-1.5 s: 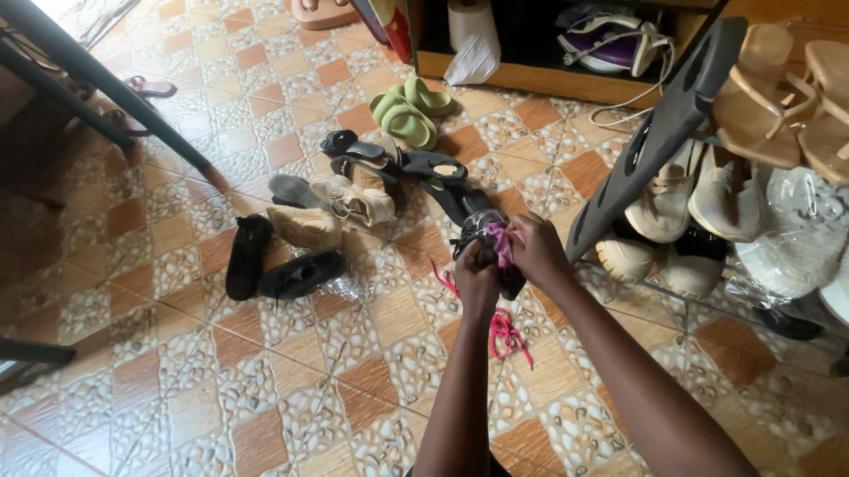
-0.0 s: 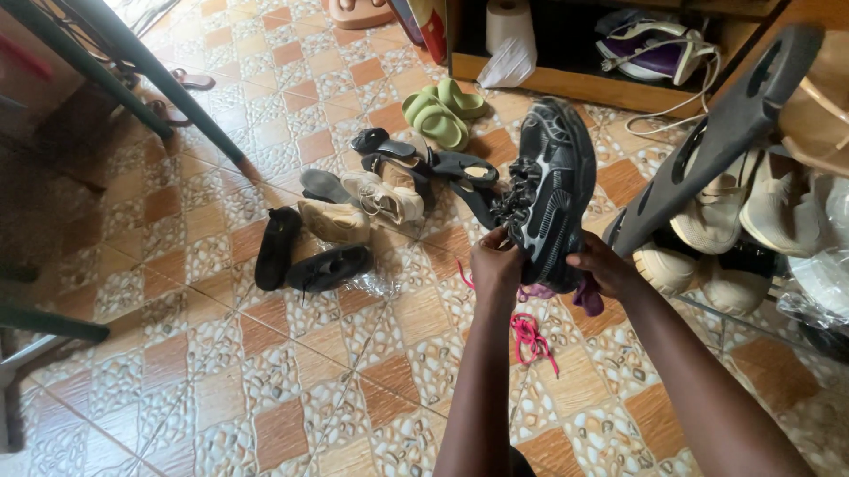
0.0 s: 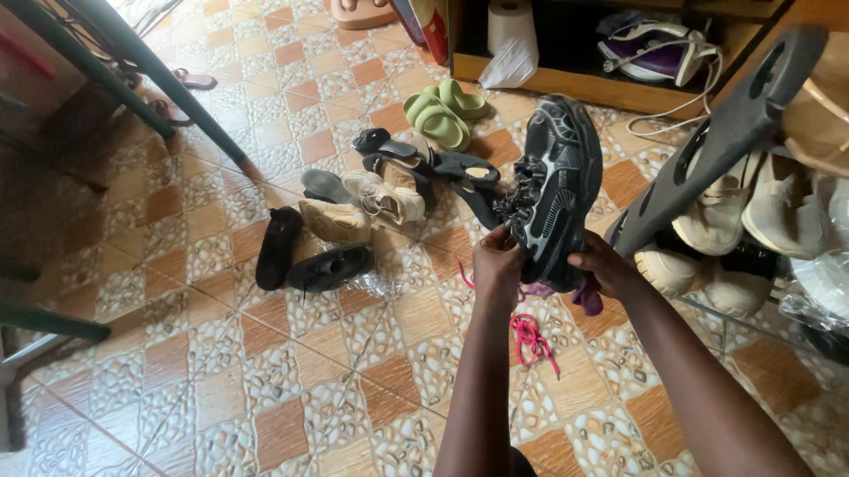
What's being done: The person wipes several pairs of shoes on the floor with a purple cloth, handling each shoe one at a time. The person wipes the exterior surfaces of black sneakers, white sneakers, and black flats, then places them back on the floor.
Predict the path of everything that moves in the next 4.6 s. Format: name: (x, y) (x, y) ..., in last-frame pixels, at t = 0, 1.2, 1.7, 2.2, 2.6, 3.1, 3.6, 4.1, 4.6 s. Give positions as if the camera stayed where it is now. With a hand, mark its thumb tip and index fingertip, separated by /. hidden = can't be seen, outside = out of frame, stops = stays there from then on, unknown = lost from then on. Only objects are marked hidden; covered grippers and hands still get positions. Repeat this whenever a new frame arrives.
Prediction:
black sneaker with silver trim: (554, 188) (563, 185) (560, 196) (583, 189) (554, 187) (493, 179) (489, 207) (503, 239) (627, 342)
purple cloth: (584, 297) (598, 297) (616, 299) (597, 305) (593, 305) (592, 158) (644, 293) (680, 386) (706, 454)
left hand: (528, 237)/(524, 223) (535, 238)/(530, 210) (538, 264)/(528, 258) (554, 260)/(565, 227) (559, 280)/(568, 246) (456, 223)/(503, 217) (440, 237)/(495, 207) (487, 251)/(495, 242) (603, 319)/(598, 308)
right hand: (571, 257)/(553, 234) (581, 265)/(558, 239) (596, 268)/(575, 241) (629, 241)/(594, 236) (604, 235)/(573, 234) (545, 249)/(566, 160) (537, 273)/(541, 190) (542, 298)/(557, 232) (691, 410)/(695, 401)

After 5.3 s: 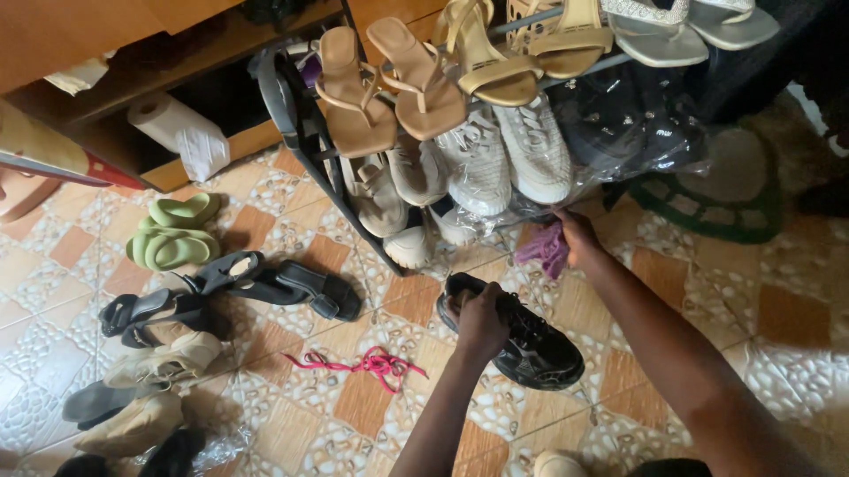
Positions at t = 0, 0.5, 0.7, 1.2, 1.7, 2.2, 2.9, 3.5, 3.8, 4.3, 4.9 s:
black sneaker with silver trim: (520, 338) (579, 270) (576, 253) (525, 231) hidden hidden hidden hidden hidden hidden hidden
purple cloth: (543, 248) (615, 246) (651, 293) (557, 261) (540, 262) (474, 337) (333, 312) (313, 346) (284, 316) (126, 331) (251, 367)
left hand: (505, 311)/(504, 296) (570, 236)/(568, 227) (560, 225)/(553, 224) (531, 245)/(511, 227) (449, 311)/(441, 300) (452, 350)/(437, 312) (302, 321)/(305, 328) (281, 347)/(273, 332) (247, 333)/(238, 321) (175, 340)/(129, 343) (123, 378)/(136, 378)
right hand: (553, 204)/(546, 209) (628, 188)/(611, 210) (618, 243)/(606, 273) (542, 224)/(534, 229) (544, 209)/(536, 226) (459, 321)/(444, 308) (332, 284)/(328, 283) (322, 328)/(313, 350) (264, 350)/(255, 357) (106, 295)/(64, 357) (233, 343)/(250, 354)

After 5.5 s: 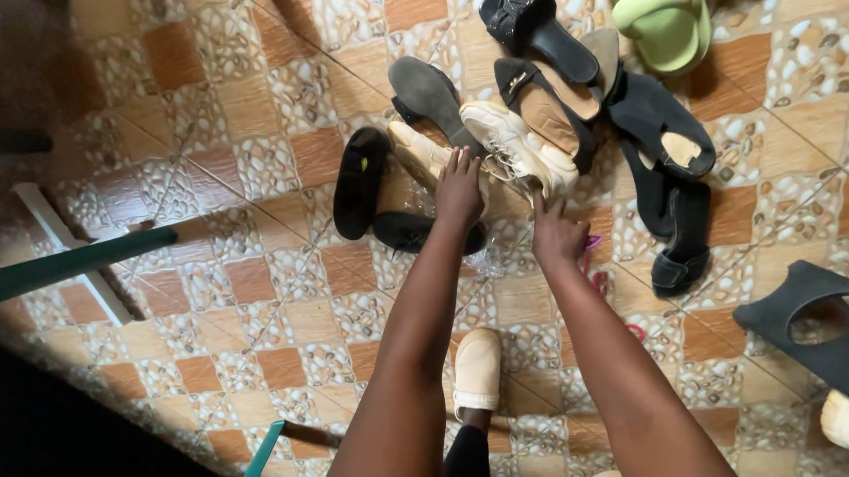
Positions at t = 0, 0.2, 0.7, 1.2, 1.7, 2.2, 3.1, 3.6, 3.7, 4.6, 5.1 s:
purple cloth: (590, 242) (596, 224) (618, 354) outside outside outside outside outside outside outside outside
cream sneaker with blue stripe: (520, 148) (527, 148) (600, 284) (751, 429) outside outside outside outside outside outside outside
cream sneaker with blue stripe: (427, 159) (427, 167) (497, 292) (654, 448) outside outside stops
left hand: (475, 183)/(474, 156) (474, 182)/(473, 175) (535, 337)/(533, 323) outside/(628, 458) outside outside outside outside outside outside outside
right hand: (545, 225)/(542, 186) (544, 212)/(554, 195) (619, 320)/(614, 308) outside outside outside outside outside outside outside outside

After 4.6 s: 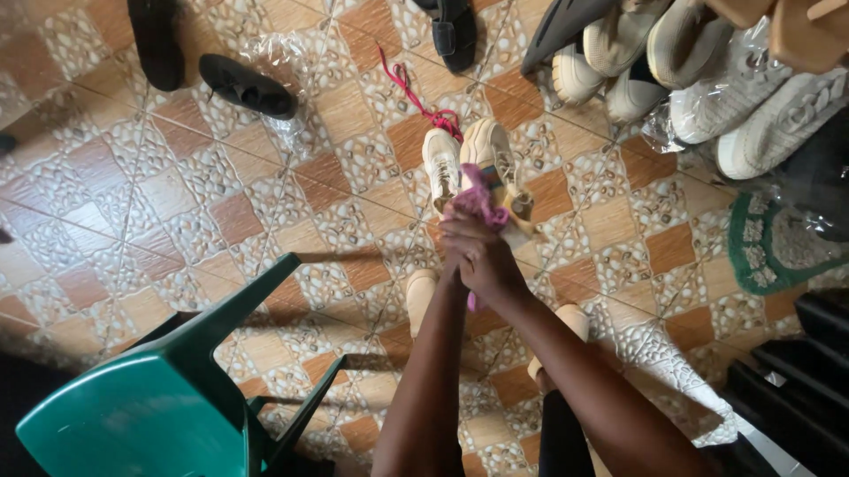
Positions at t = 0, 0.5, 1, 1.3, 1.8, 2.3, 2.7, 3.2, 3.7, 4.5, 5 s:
purple cloth: (479, 204) (501, 213) (477, 257) (510, 237) (525, 169) (483, 249) (468, 288) (460, 233) (471, 256) (459, 195) (511, 258)
cream sneaker with blue stripe: (494, 172) (503, 233) (484, 218) (516, 249) (484, 242) (478, 246) (482, 243) (474, 259) (470, 239) (446, 171) (457, 190)
left hand: (460, 237)/(457, 212) (473, 241)/(490, 230) (453, 255)/(479, 245) (469, 262)/(496, 259) (468, 270)/(490, 267) (461, 274)/(473, 274) (480, 252)/(488, 256) (493, 242)/(505, 244) (461, 248)/(478, 247) (435, 184)/(451, 179) (430, 206)/(419, 183)
right hand: (461, 251)/(442, 243) (499, 140)/(488, 132) (495, 268)/(464, 245) (517, 194)/(500, 189) (524, 169)/(523, 148) (498, 268)/(483, 247) (486, 249)/(484, 222) (474, 226)/(470, 218) (489, 254)/(487, 244) (468, 214)/(468, 203) (516, 205)/(533, 208)

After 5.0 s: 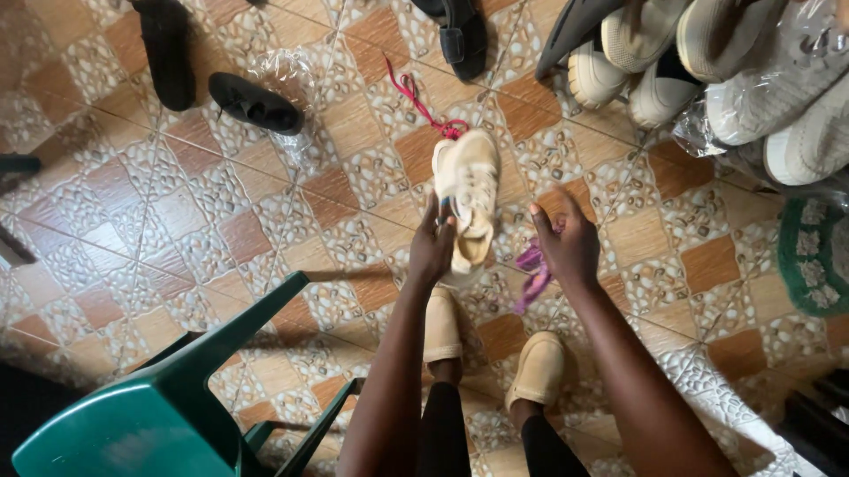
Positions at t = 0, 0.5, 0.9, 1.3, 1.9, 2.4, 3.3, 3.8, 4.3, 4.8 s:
purple cloth: (535, 268) (606, 289) (599, 207) (593, 109) (514, 168) (550, 155) (510, 147) (497, 178) (505, 193) (502, 212)
cream sneaker with blue stripe: (472, 196) (553, 250) (610, 140) (606, 78) (616, 108) stops
cream sneaker with blue stripe: (443, 162) (443, 162) (443, 162) (443, 162) (443, 162) (480, 210) (548, 261) (463, 194) (497, 206) (492, 208)
left hand: (445, 216)/(433, 193) (537, 229)/(546, 188) (490, 161)/(490, 141) (465, 143)/(465, 134) (457, 195)/(481, 171) (486, 222)/(470, 211) (520, 176)/(509, 192) (458, 150)/(452, 161) (494, 184)/(491, 177) (492, 180)/(489, 176)
right hand: (536, 211)/(555, 213) (587, 256)/(582, 244) (617, 184)/(616, 184) (612, 97)/(601, 92) (531, 159)/(526, 149) (577, 145)/(570, 130) (532, 110)/(531, 96) (492, 179)/(505, 172) (492, 147)/(509, 127) (487, 149)/(486, 121)

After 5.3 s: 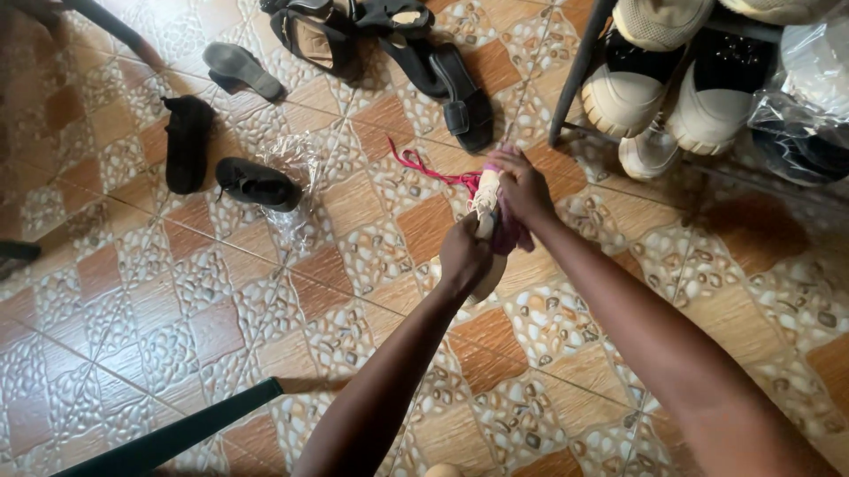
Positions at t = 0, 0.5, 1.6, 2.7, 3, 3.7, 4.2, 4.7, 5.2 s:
purple cloth: (508, 225) (489, 159) (546, 175) (491, 181) (544, 241) (488, 218) (597, 230) (635, 260) (624, 259)
cream sneaker with blue stripe: (487, 225) (479, 225) (482, 216) (486, 220) (507, 235) (478, 249) (528, 236) (618, 211) (612, 184)
left hand: (489, 237)/(491, 224) (483, 223)/(490, 219) (457, 242)/(469, 227) (489, 216)/(495, 206) (518, 239)/(514, 224) (485, 249)/(480, 237) (544, 244)/(538, 232) (637, 233)/(611, 200) (629, 180)/(612, 149)
right hand: (505, 171)/(495, 154) (484, 202)/(475, 177) (502, 164)/(499, 155) (488, 207)/(474, 180) (522, 155)/(512, 135) (492, 246)/(483, 224) (625, 191)/(616, 203) (661, 183)/(642, 197) (655, 178)/(636, 198)

